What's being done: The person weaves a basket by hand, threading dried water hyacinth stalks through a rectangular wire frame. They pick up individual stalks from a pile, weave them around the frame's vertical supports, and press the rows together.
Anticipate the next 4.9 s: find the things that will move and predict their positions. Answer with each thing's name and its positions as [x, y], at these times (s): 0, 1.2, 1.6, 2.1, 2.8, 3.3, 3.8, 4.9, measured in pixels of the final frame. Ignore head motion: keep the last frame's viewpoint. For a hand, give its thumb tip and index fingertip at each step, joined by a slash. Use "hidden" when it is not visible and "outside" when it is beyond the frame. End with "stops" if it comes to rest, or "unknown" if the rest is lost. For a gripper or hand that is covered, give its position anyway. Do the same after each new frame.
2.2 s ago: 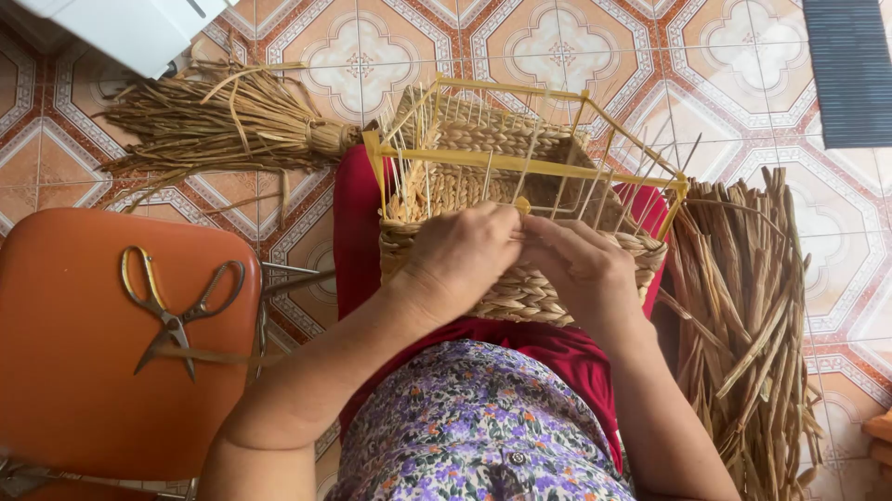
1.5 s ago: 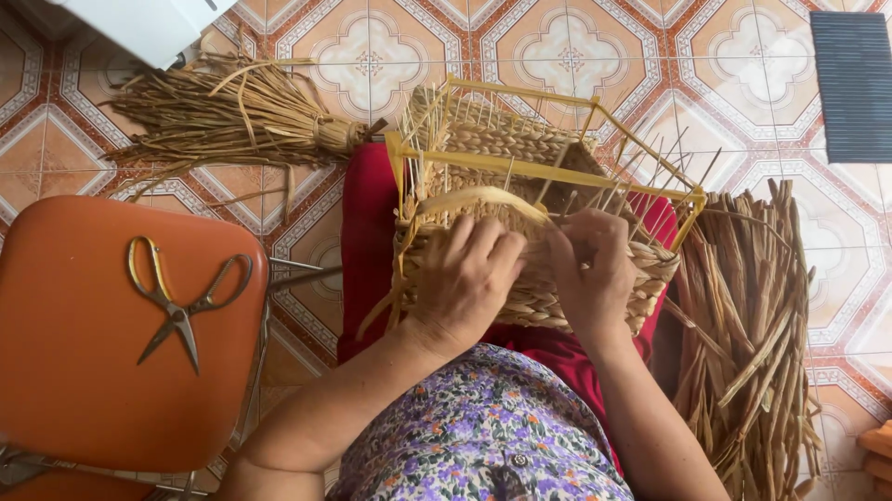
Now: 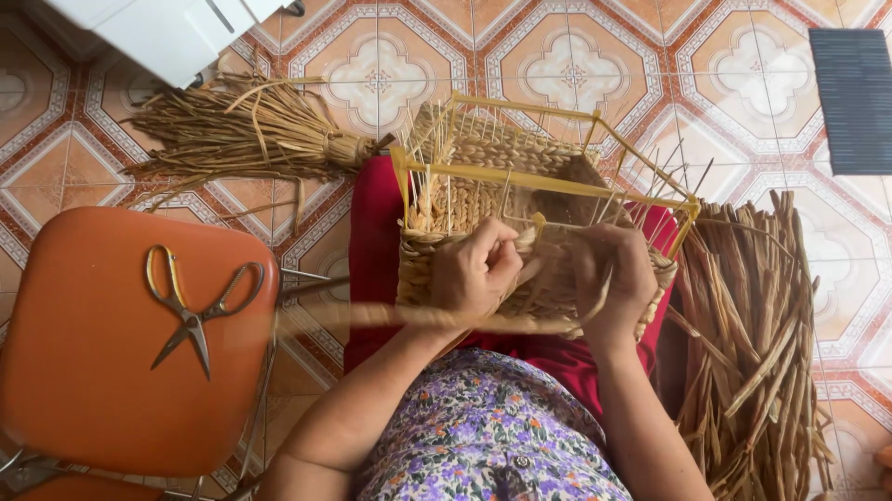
long dried water hyacinth stalk: [404, 317] [515, 268] [489, 240] [472, 230] [348, 234] [414, 237] [504, 233] [462, 252]
dried water hyacinth stalk: hidden hidden [469, 310] [469, 310] [469, 310] [534, 265] hidden hidden
left hand: [513, 240]/[509, 244] [495, 269]/[490, 257] [427, 227]/[442, 222] [388, 250]/[407, 249] [262, 210]/[296, 206] [532, 305]/[506, 270] [492, 250]/[490, 220] [512, 258]/[531, 243]
right hand: [582, 238]/[593, 232] [571, 238]/[578, 233] [717, 262]/[676, 230] [766, 280]/[712, 226] [722, 270]/[696, 243] [613, 248]/[606, 231] [532, 241]/[532, 224] [529, 242]/[523, 228]

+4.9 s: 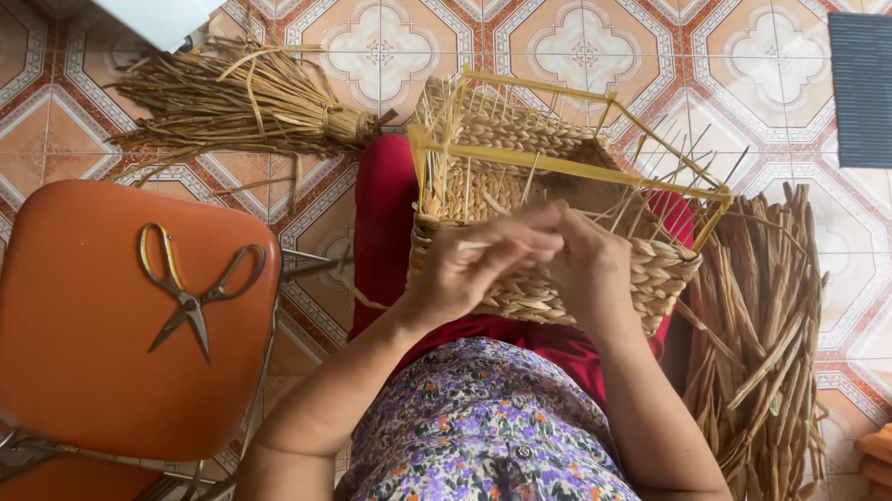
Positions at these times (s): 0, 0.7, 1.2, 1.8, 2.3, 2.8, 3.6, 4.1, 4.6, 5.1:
long dried water hyacinth stalk: [474, 246] [354, 212] [394, 289] [423, 288] [383, 297] [485, 246] [478, 275] [383, 303] [258, 314] [232, 341]
dried water hyacinth stalk: hidden [493, 271] [483, 276] [472, 282] [521, 254] hidden hidden [442, 324] [389, 399] [437, 307]
left hand: [531, 258]/[551, 242] [465, 240]/[462, 233] [554, 211]/[574, 199] [208, 40]/[210, 42] [504, 264]/[495, 259] [497, 220]/[505, 211] [527, 213]/[520, 214] [472, 241]/[451, 204] [509, 271]/[491, 241] [477, 249]/[469, 235]
right hand: [545, 238]/[539, 223] [549, 224]/[550, 221] [546, 229]/[547, 227] [544, 222]/[547, 218] [559, 247]/[556, 236] [525, 236]/[528, 222] [551, 223]/[548, 209] [522, 232]/[511, 218] [524, 228]/[530, 201] [500, 244]/[498, 228]

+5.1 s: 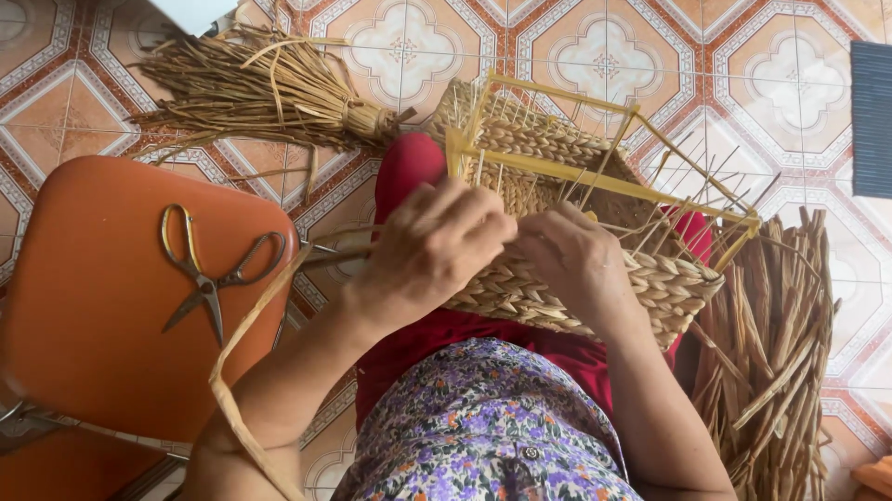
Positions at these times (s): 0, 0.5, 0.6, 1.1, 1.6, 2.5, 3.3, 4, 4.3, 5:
long dried water hyacinth stalk: [251, 320] [267, 339] [267, 347] [247, 383] [340, 231] [421, 194] [479, 190] [456, 245] [427, 287] [271, 326]
dried water hyacinth stalk: [460, 301] [517, 210] [502, 224] [489, 182] [465, 282] hidden [376, 230] [440, 218] [408, 221] [423, 221]
left hand: [507, 246]/[501, 232] [512, 225]/[510, 198] [521, 247]/[519, 218] [526, 207]/[529, 189] [462, 231]/[456, 210] [460, 232]/[441, 210] [492, 197]/[501, 184] [440, 225]/[416, 196] [393, 225]/[389, 195] [468, 325]/[440, 269]
right hand: [525, 244]/[524, 228] [542, 227]/[549, 210] [541, 227]/[548, 211] [543, 221]/[549, 207] [512, 230]/[504, 211] [493, 229]/[499, 212] [522, 211]/[522, 199] [498, 217]/[504, 208] [500, 212]/[508, 205] [494, 227]/[480, 199]

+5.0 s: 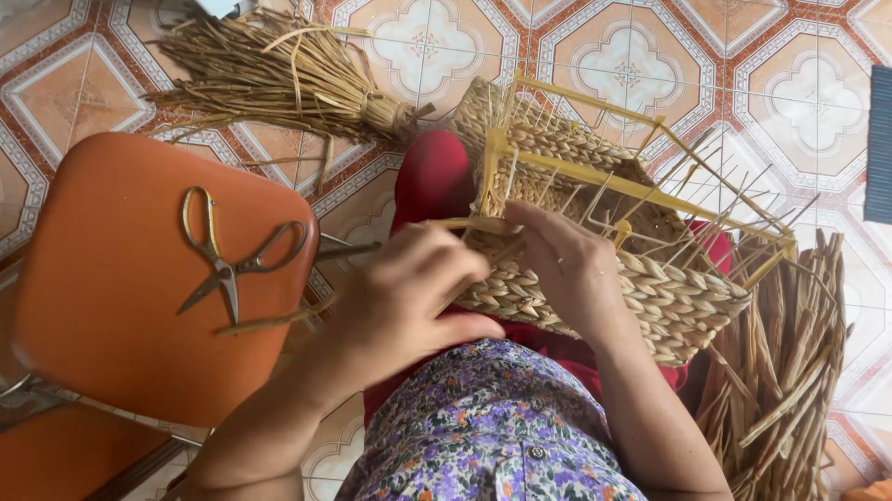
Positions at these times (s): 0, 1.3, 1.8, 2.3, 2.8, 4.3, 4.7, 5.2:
woven basket on yellow wire frame: [606, 225] [606, 232] [572, 232] [572, 232] [572, 232] [592, 235] stops
long dried water hyacinth stalk: [300, 316] [412, 297] [427, 280] [427, 280] [427, 280] [422, 282] [256, 338] [406, 306]
dried water hyacinth stalk: [453, 223] [463, 222] [400, 219] [401, 201] [461, 206] hidden [387, 185] [459, 220]
dried water hyacinth stalk: hidden hidden hidden [765, 353] [758, 299] [500, 234] [465, 251] [421, 273]
left hand: [497, 330]/[474, 272] [446, 218]/[438, 218] [348, 208]/[349, 189] [319, 174]/[316, 162] [629, 331]/[649, 296] [490, 236]/[488, 221] [493, 227]/[482, 221] [487, 168]/[493, 145]
right hand: [525, 234]/[513, 205] [511, 217]/[517, 211] [822, 299]/[822, 297] [770, 348]/[769, 349] [772, 309]/[784, 297] [515, 266]/[519, 259] [504, 243]/[506, 242] [512, 214]/[517, 212]

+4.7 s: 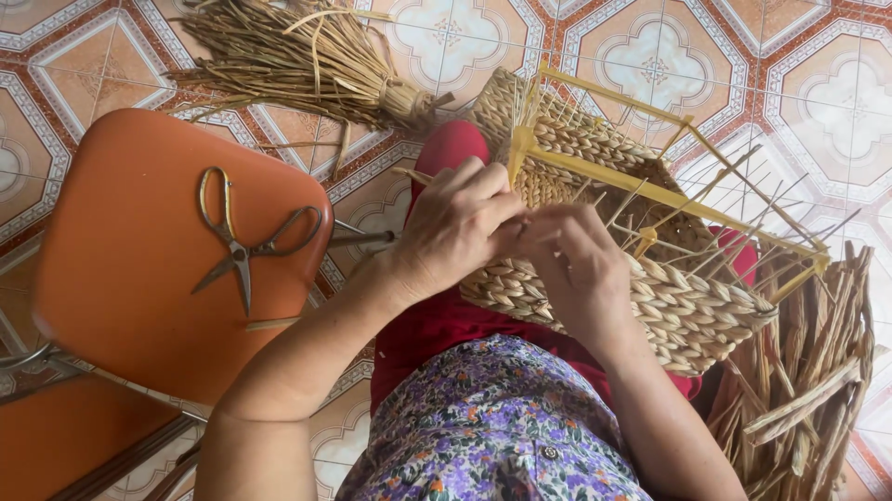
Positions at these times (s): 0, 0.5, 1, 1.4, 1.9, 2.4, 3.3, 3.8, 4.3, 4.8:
long dried water hyacinth stalk: [279, 323] [427, 297] [428, 297] [321, 318] [473, 199] [419, 203] [457, 140] [462, 196] [383, 174] [327, 173]
dried water hyacinth stalk: [414, 174] [485, 212] [455, 204] [433, 198] hidden hidden hidden hidden hidden hidden
dried water hyacinth stalk: [487, 245] [441, 264] [448, 260] [447, 257] [445, 254] [446, 261] [446, 272] [420, 276] [403, 278] hidden
left hand: [519, 221]/[508, 215] [517, 160]/[526, 137] [541, 155]/[529, 146] [488, 231]/[492, 217] [477, 199]/[473, 190] [482, 249]/[477, 230] [485, 183]/[502, 178] [435, 156]/[444, 158] [456, 226]/[462, 251] [493, 205]/[484, 197]
right hand: [531, 239]/[534, 238] [540, 208]/[544, 207] [540, 205]/[544, 201] [539, 203]/[545, 200] [509, 227]/[516, 199] [526, 200]/[542, 188] [535, 225]/[529, 196] [725, 263]/[725, 246] [524, 221]/[536, 159] [518, 213]/[524, 166]

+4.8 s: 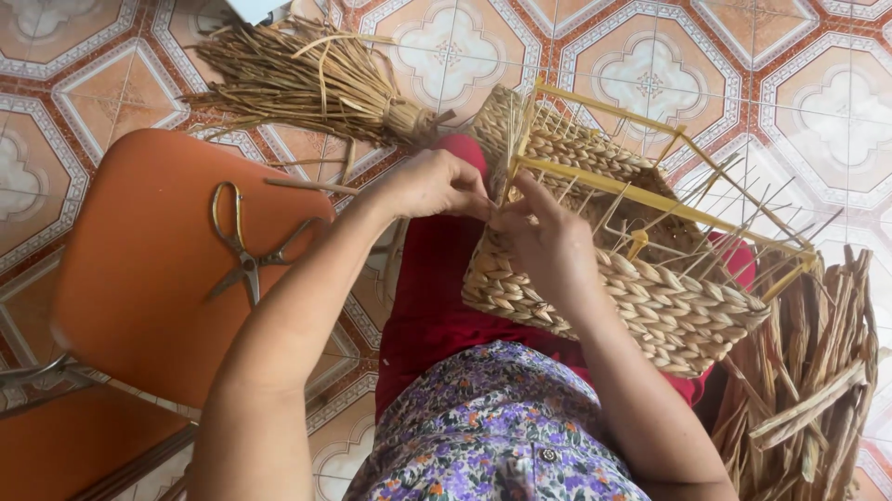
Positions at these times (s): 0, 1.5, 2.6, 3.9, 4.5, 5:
woven basket on yellow wire frame: [620, 234] [562, 198] [549, 185] stops
long dried water hyacinth stalk: [328, 186] [638, 309] [609, 273] hidden [594, 281] [608, 293]
dried water hyacinth stalk: hidden [569, 303] [555, 298] hidden [614, 227] [641, 255]
left hand: [488, 214]/[480, 206] [424, 201]/[399, 178] [676, 225]/[686, 215] [655, 246]/[685, 211] [666, 174]/[672, 182] [706, 217]/[690, 213]
right hand: [513, 221]/[518, 175] [718, 245]/[742, 219] [700, 237]/[708, 223] [725, 215]/[734, 206] [687, 216]/[692, 208] [697, 214]/[695, 205]

